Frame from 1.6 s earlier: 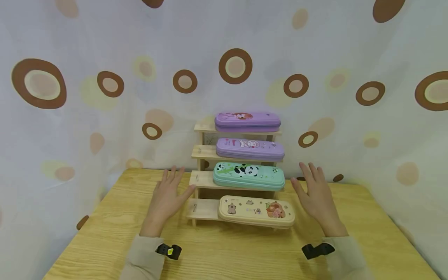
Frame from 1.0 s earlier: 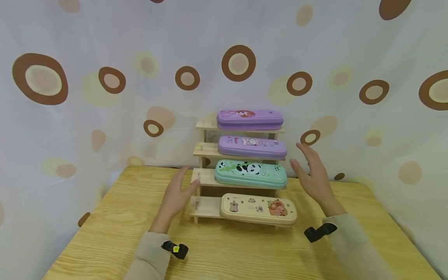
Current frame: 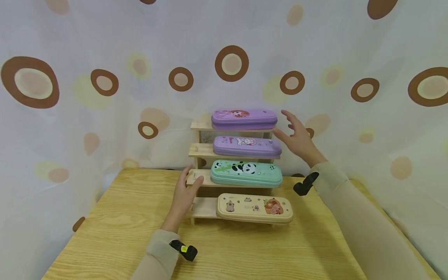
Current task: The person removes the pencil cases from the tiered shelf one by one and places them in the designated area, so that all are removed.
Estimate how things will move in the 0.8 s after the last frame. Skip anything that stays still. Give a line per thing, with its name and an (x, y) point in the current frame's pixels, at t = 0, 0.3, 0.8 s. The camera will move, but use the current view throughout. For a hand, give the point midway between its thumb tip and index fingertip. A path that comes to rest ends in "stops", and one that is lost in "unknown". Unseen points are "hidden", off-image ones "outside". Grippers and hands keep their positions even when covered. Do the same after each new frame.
right hand: (281, 121) (274, 117) (265, 116)

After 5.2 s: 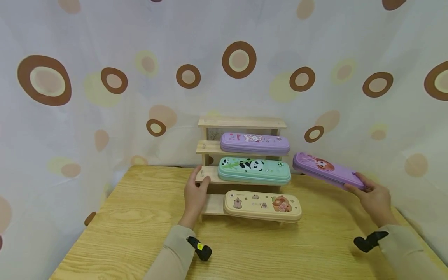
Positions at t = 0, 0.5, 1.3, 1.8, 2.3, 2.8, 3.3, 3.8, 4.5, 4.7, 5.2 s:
purple pencil case with cartoon girl: (328, 171) (325, 180) (326, 185) stops
right hand: (352, 177) (348, 182) (347, 187) (347, 179) (331, 167) (317, 156) (297, 150) (285, 146) (271, 145) stops

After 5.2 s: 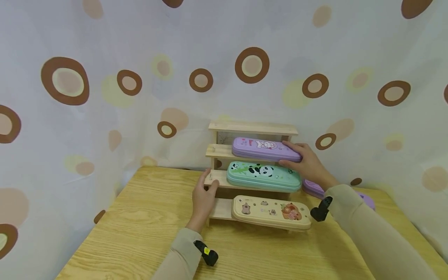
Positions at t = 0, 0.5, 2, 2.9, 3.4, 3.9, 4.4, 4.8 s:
lavender pencil case with white bunny: (267, 149) (271, 152) (299, 164) (328, 182) (345, 189) (346, 203) (340, 212) (341, 212)
right hand: (285, 151) (290, 153) (318, 167) (345, 185) (365, 197) (367, 208) (357, 214) (358, 215)

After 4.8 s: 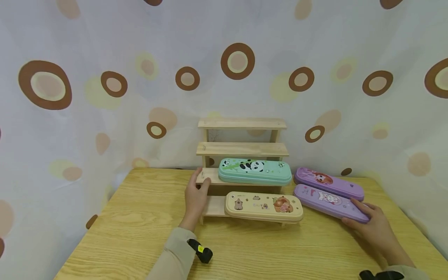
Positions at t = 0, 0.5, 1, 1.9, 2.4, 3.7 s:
right hand: (348, 204) (347, 206) (352, 204) (352, 189) (325, 178) (274, 170)

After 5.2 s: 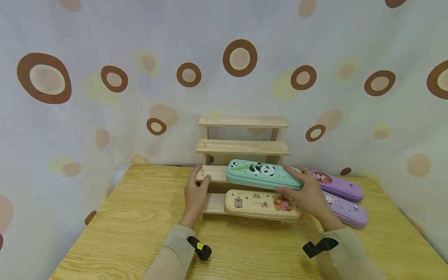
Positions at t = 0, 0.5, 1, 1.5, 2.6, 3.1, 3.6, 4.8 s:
mint green panda pencil case: (265, 175) (276, 178) (291, 180) (311, 184) (344, 207) (342, 219) (338, 223) (337, 222)
right hand: (284, 176) (295, 179) (309, 181) (333, 186) (369, 210) (364, 220) (360, 227) (356, 225)

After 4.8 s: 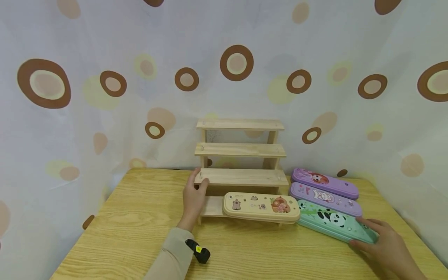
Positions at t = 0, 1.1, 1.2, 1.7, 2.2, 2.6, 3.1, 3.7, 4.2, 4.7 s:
cream pencil case with cartoon animals: (261, 207) (261, 207) (261, 207) (261, 207) (261, 207) (261, 207) (261, 206) (266, 208) (281, 213) (296, 219)
right hand: (353, 226) (322, 209) (319, 209) (303, 206) (288, 204) (279, 205) (275, 205) (281, 206) (296, 212) (313, 219)

